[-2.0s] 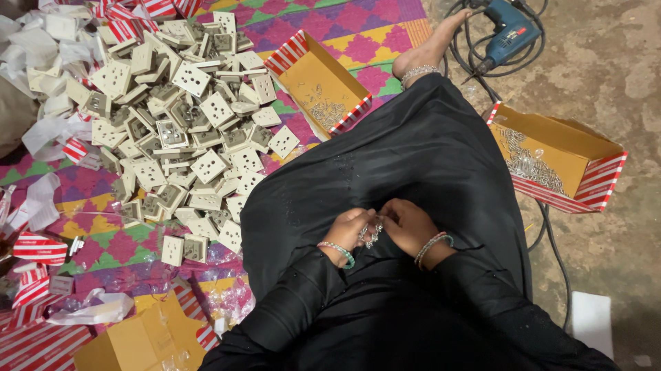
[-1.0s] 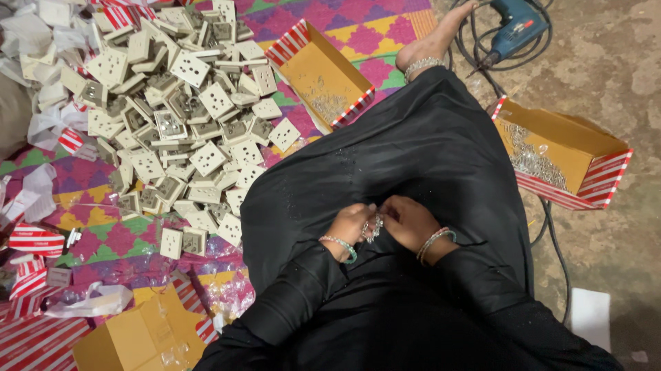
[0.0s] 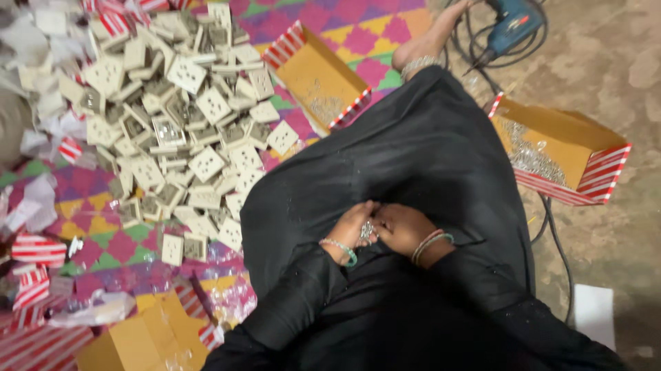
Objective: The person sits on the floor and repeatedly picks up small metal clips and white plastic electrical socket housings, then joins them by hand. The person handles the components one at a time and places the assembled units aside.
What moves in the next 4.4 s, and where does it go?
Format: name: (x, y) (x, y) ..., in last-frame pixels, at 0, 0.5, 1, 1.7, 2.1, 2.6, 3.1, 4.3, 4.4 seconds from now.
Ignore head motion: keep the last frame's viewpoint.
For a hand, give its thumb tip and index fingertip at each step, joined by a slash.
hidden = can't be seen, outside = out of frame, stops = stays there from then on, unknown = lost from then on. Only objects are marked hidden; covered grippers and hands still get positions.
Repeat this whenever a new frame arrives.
right hand: (372, 226)/(376, 225) (379, 214)/(382, 215) (378, 215)/(380, 212) (384, 212)/(383, 210) stops

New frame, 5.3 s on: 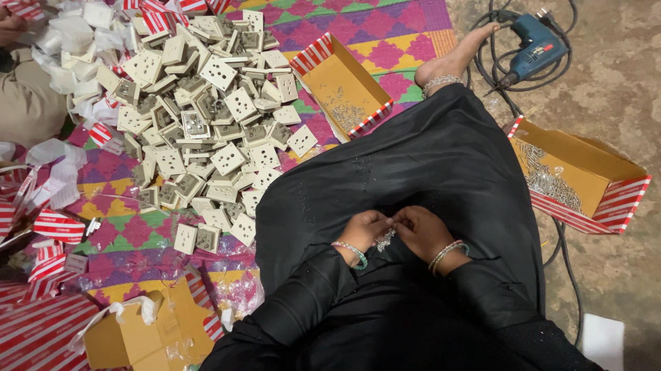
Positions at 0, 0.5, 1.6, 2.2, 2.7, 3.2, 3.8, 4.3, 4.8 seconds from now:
left hand: (390, 218)/(390, 226) (390, 217)/(391, 225) (388, 222)/(387, 231) (382, 228)/(390, 227) (380, 231)/(392, 221) (382, 227)/(387, 232) (383, 227)/(386, 234) (384, 225)/(386, 234) (382, 221)/(387, 231)
right hand: (395, 224)/(395, 222) (394, 225)/(396, 223) (395, 230)/(397, 228) (400, 225)/(394, 220) (390, 236)/(388, 233) (393, 231)/(392, 229) (393, 233)/(392, 232) (393, 234)/(393, 232) (398, 226)/(399, 225)

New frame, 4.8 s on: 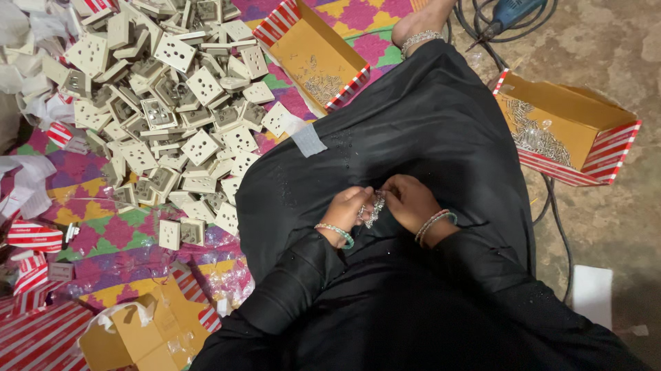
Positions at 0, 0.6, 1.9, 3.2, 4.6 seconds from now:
right hand: (385, 192)/(386, 191) (394, 191)/(384, 188) (375, 214)/(376, 213) (372, 203)/(376, 202) (382, 199)/(381, 195)

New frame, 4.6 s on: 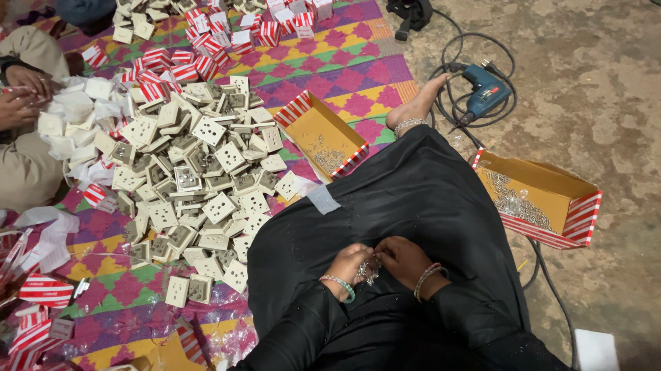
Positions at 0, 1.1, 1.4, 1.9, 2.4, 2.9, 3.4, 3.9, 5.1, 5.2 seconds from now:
right hand: (380, 255)/(378, 253) (379, 255)/(382, 253) (380, 252)/(382, 252) (381, 254)/(383, 251) (380, 256)/(383, 255) (384, 254)/(385, 251) (391, 223)/(381, 221) (339, 126)/(342, 122) (364, 275)/(364, 275) (366, 273)/(367, 272)

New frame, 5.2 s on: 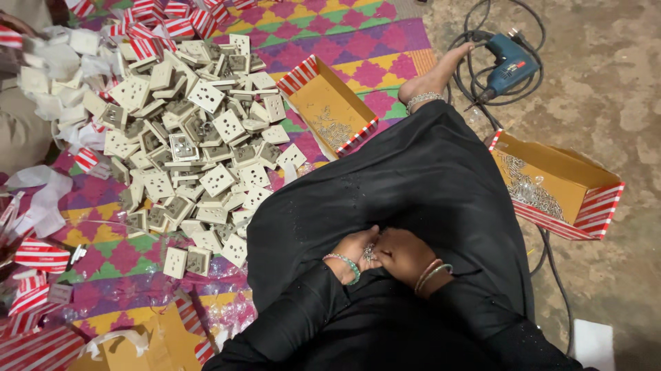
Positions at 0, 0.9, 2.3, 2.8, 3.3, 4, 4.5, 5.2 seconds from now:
bunch of small metal clips and screws: (369, 253) (373, 257) (370, 256) (373, 261) (378, 265) (374, 263) (369, 261) (364, 261)
left hand: (375, 226)/(385, 238) (383, 236)/(383, 241) (376, 237)/(379, 244) (377, 244)/(382, 249) (377, 245)/(380, 252) (371, 242)/(375, 254) (369, 235)/(384, 243) (367, 239)/(376, 250)
right hand: (375, 254)/(376, 252) (389, 245)/(382, 235) (387, 245)/(384, 241) (390, 247)/(389, 244) (393, 252)/(392, 248) (391, 250)/(391, 247) (395, 241)/(393, 240) (379, 254)/(379, 253)

